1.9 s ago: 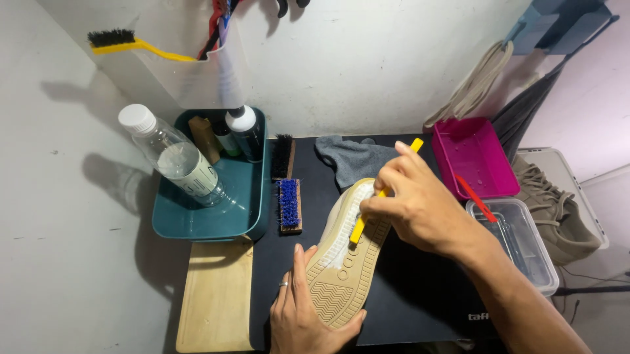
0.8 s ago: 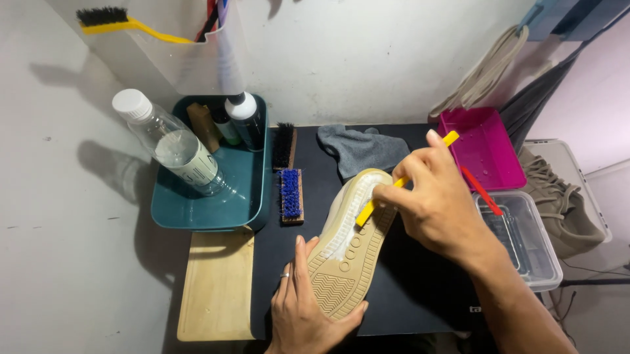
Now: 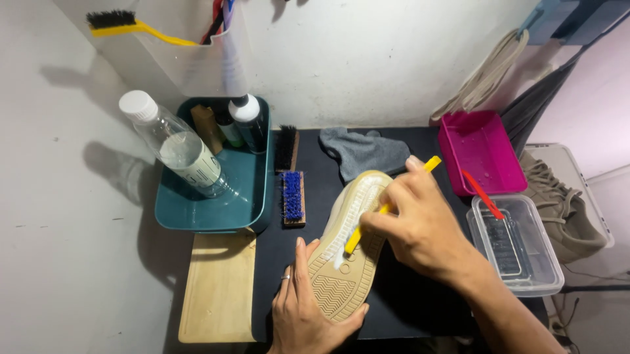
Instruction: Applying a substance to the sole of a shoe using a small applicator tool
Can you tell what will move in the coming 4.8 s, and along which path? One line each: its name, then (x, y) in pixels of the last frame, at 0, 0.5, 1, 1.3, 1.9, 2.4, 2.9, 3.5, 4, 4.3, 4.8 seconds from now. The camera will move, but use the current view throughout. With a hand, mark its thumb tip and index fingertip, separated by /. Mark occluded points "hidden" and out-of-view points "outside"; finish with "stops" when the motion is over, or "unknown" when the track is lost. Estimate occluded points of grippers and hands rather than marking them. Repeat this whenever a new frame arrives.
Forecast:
slim yellow detailing brush: (392, 205) (401, 178) (406, 170) (418, 178) (403, 216) (406, 219) (403, 240) (374, 273) (378, 264) (396, 235) (388, 238)
right hand: (378, 216)/(365, 220) (387, 193)/(376, 191) (397, 180)/(379, 185) (386, 185)/(386, 179) (371, 216)/(373, 206) (372, 219)/(375, 211) (372, 235)/(372, 224) (345, 274)/(346, 261) (349, 271)/(350, 257) (366, 239)/(367, 231) (360, 251)/(359, 239)

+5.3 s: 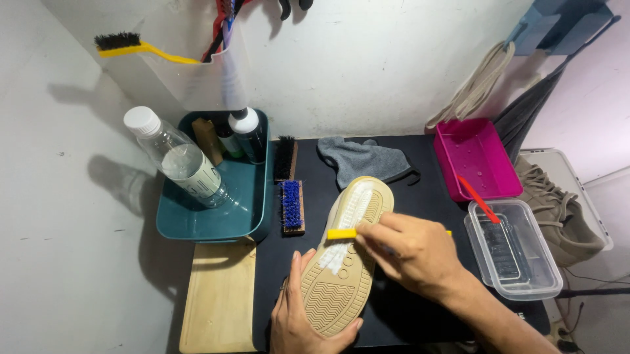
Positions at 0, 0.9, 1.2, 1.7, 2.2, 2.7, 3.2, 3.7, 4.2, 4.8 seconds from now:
slim yellow detailing brush: (389, 234) (402, 223) (403, 232) (399, 233) (389, 239) (380, 256) (379, 263) (386, 250) (411, 207) (392, 224)
right hand: (361, 240)/(360, 231) (370, 221)/(373, 215) (374, 224)/(375, 216) (369, 231)/(367, 221) (360, 246)/(361, 239) (355, 269)/(353, 261) (354, 276)/(351, 266) (357, 259)/(359, 250) (379, 206)/(378, 197) (362, 233)/(363, 224)

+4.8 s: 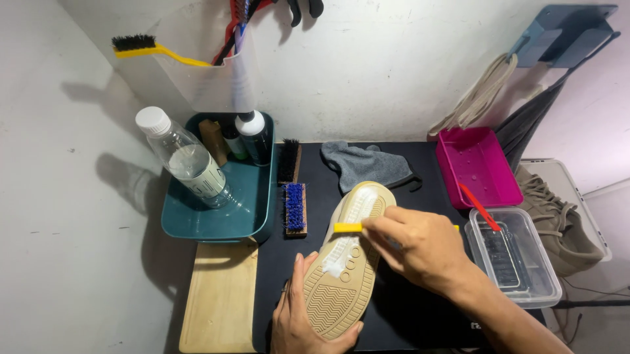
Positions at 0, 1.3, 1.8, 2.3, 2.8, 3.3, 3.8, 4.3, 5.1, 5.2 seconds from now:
slim yellow detailing brush: (396, 228) (408, 246) (403, 249) (381, 263) (395, 234) (416, 196) (417, 199) (392, 246) (384, 246) (413, 206)
left hand: (363, 322)/(295, 258) (363, 317)/(312, 262) (362, 317)/(314, 263) (365, 311)/(311, 259) stops
right hand: (366, 235)/(367, 227) (379, 238)/(380, 231) (375, 242)/(373, 236) (350, 270)/(353, 255) (365, 238)/(366, 228) (385, 194)/(386, 183) (385, 196)/(387, 190) (362, 251)/(363, 243) (355, 258)/(361, 251) (383, 204)/(384, 197)

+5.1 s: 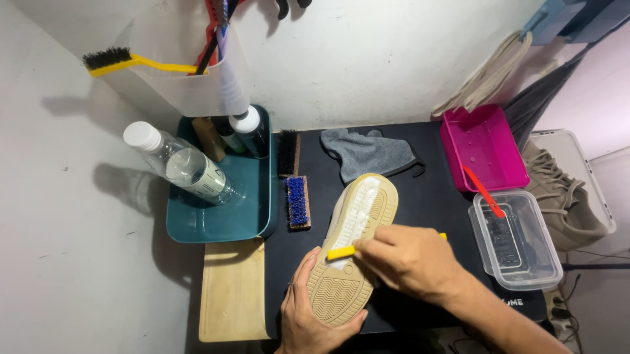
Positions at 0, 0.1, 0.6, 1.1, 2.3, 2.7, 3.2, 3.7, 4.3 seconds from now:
slim yellow detailing brush: (386, 246) (414, 205) (402, 216) (386, 244) (401, 224) (397, 244) (403, 242) (401, 231) (414, 207)
right hand: (358, 259)/(363, 250) (384, 204)/(385, 196) (373, 224)/(373, 216) (359, 259)/(359, 249) (366, 227)/(370, 221) (363, 241)/(370, 238) (373, 233)/(374, 228) (372, 232)/(372, 223) (385, 212)/(385, 202)

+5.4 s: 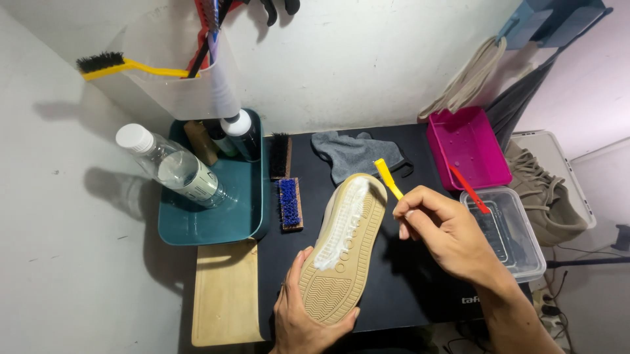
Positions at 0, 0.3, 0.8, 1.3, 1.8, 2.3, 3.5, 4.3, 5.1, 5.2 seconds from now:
slim yellow detailing brush: (403, 201) (406, 224) (418, 151) (389, 162) (380, 166) (397, 156) (401, 157) (397, 170) (405, 146) (395, 152)
right hand: (405, 211)/(398, 219) (391, 236)/(394, 208) (408, 151)/(401, 147) (388, 147)/(376, 139) (372, 159)/(395, 109) (395, 142)/(430, 103) (397, 146)/(429, 105) (392, 160)/(415, 116) (409, 132)/(440, 103) (394, 137)/(422, 105)

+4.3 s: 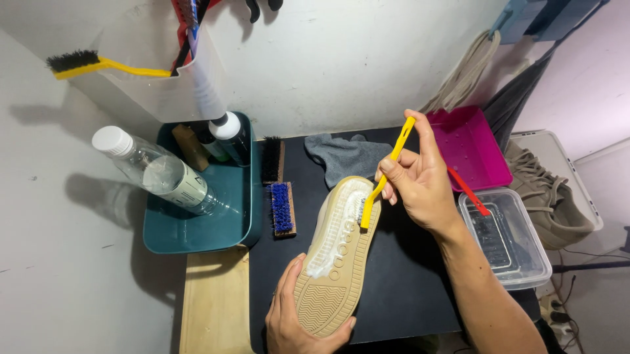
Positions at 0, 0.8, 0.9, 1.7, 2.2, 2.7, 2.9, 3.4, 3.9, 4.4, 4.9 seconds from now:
slim yellow detailing brush: (388, 171) (396, 146) (385, 152) (368, 178) (361, 194) (358, 204) (371, 192) (374, 199) (388, 190) (371, 189) (379, 172)
right hand: (383, 160)/(405, 114) (399, 130)/(431, 100) (384, 137)/(412, 102) (362, 168)/(387, 120) (355, 185)/(376, 135) (351, 198)/(367, 145) (367, 182)/(399, 138) (370, 188)/(408, 146) (386, 178)/(431, 142) (367, 177)/(398, 135) (375, 161)/(404, 117)

